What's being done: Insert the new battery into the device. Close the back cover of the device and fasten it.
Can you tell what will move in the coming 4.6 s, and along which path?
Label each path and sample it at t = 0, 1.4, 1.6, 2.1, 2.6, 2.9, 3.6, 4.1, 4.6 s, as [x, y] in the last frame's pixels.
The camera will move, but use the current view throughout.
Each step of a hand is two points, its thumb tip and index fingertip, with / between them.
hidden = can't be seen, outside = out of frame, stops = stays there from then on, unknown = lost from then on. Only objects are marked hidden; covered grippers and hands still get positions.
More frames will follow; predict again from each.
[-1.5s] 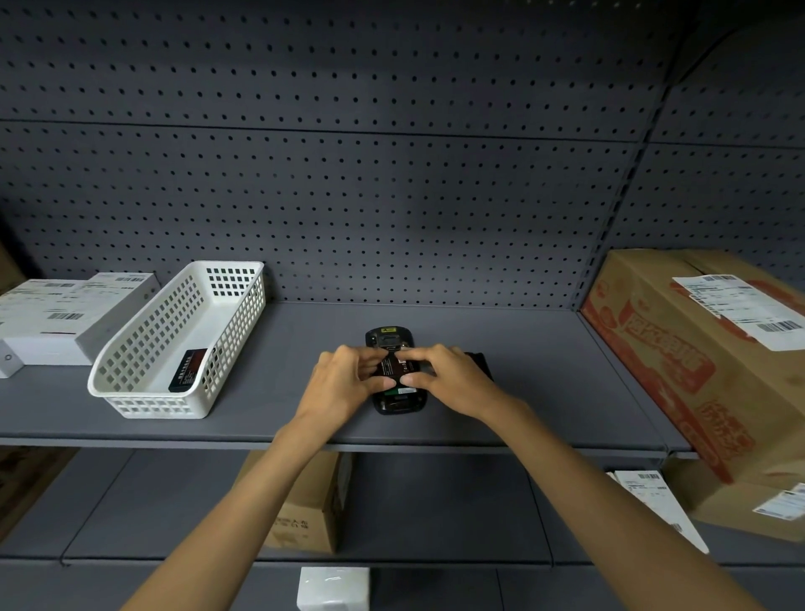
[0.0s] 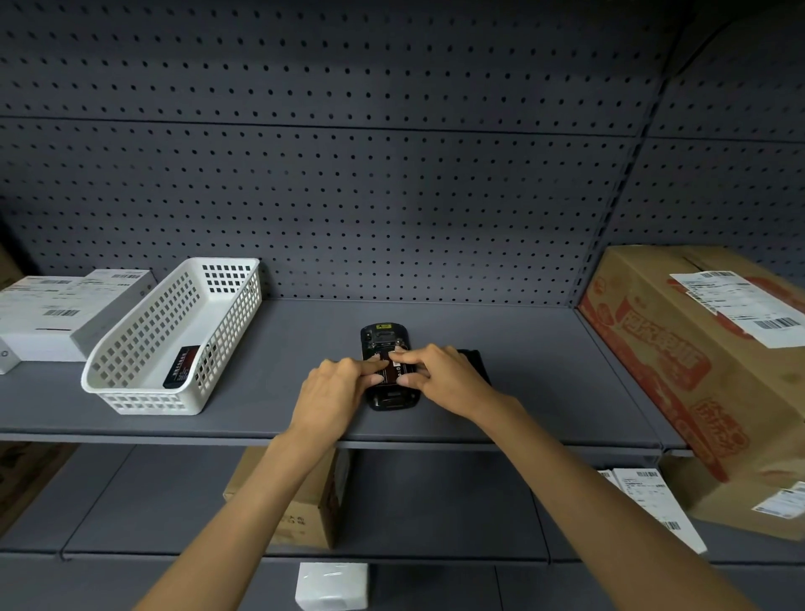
black back cover: [474, 363] [474, 363] [473, 369] [476, 363] [477, 359] [473, 360] [412, 338] [371, 334] [371, 343]
left hand: [379, 376]/[385, 356] [432, 370]/[430, 332] [455, 378]/[446, 329] [468, 391]/[456, 333] [463, 378]/[467, 330] [454, 355]/[456, 318] [401, 331]/[402, 296] [365, 330]/[366, 292] [368, 338]/[369, 299]
right hand: [398, 380]/[392, 349] [457, 374]/[457, 329] [469, 383]/[471, 334] [472, 392]/[467, 336] [472, 385]/[465, 328] [470, 366]/[462, 317] [419, 333]/[408, 293] [387, 321]/[374, 289] [392, 326]/[374, 295]

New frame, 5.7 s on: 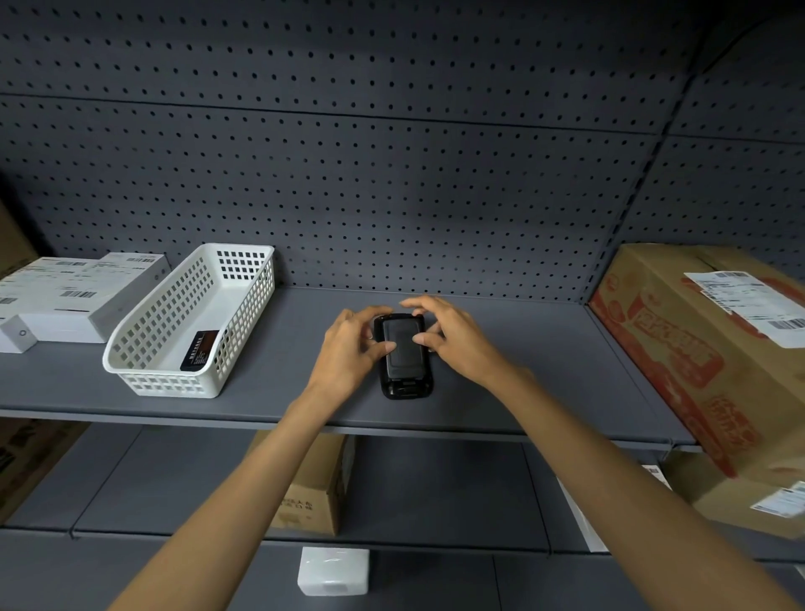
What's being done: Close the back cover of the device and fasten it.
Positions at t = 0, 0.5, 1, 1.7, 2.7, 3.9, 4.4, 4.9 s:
black back cover: [404, 348] [406, 348] [404, 349] [405, 350] [404, 352] [405, 358] [405, 362] [406, 367]
left hand: [391, 341]/[391, 305] [395, 339]/[392, 300] [391, 340]/[391, 302] [390, 343]/[392, 306] [388, 346]/[393, 311] [388, 359]/[387, 346] [391, 359]/[394, 337] [388, 362]/[403, 339]
right hand: [417, 336]/[404, 303] [421, 335]/[407, 301] [417, 338]/[405, 304] [422, 340]/[408, 308] [419, 345]/[405, 317] [415, 351]/[404, 329] [415, 352]/[405, 333] [466, 366]/[411, 340]

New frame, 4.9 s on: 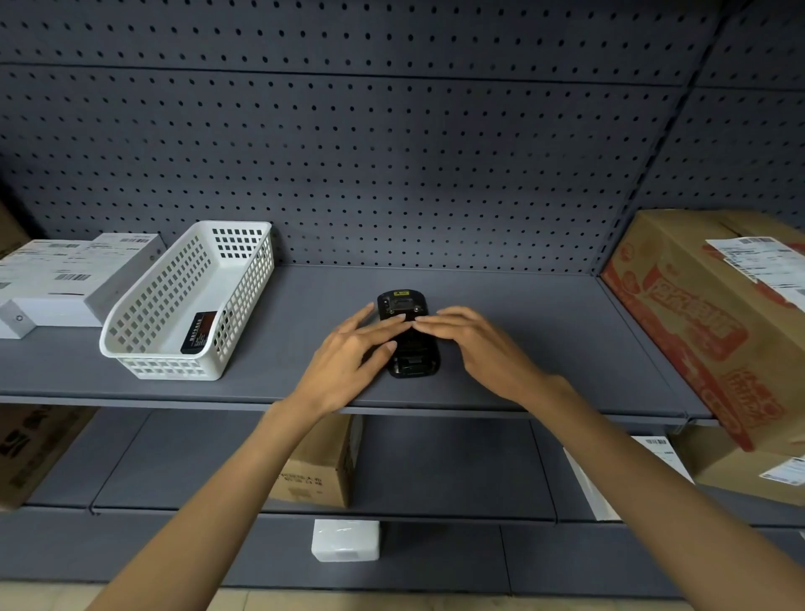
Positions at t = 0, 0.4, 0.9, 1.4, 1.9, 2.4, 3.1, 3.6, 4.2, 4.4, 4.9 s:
left hand: [393, 340]/[408, 316] [393, 350]/[406, 321] [394, 326]/[393, 288] [396, 323]/[390, 286] [396, 328]/[391, 287] [397, 328]/[391, 287] [396, 327]/[391, 288] [418, 327]/[411, 285] stops
right hand: [473, 343]/[416, 317] [468, 345]/[417, 322] [430, 307]/[409, 292] [406, 316]/[396, 307] [407, 316]/[396, 306] [407, 314]/[391, 308] [407, 316]/[390, 308] [429, 304]/[417, 304] [427, 301]/[420, 305] stops

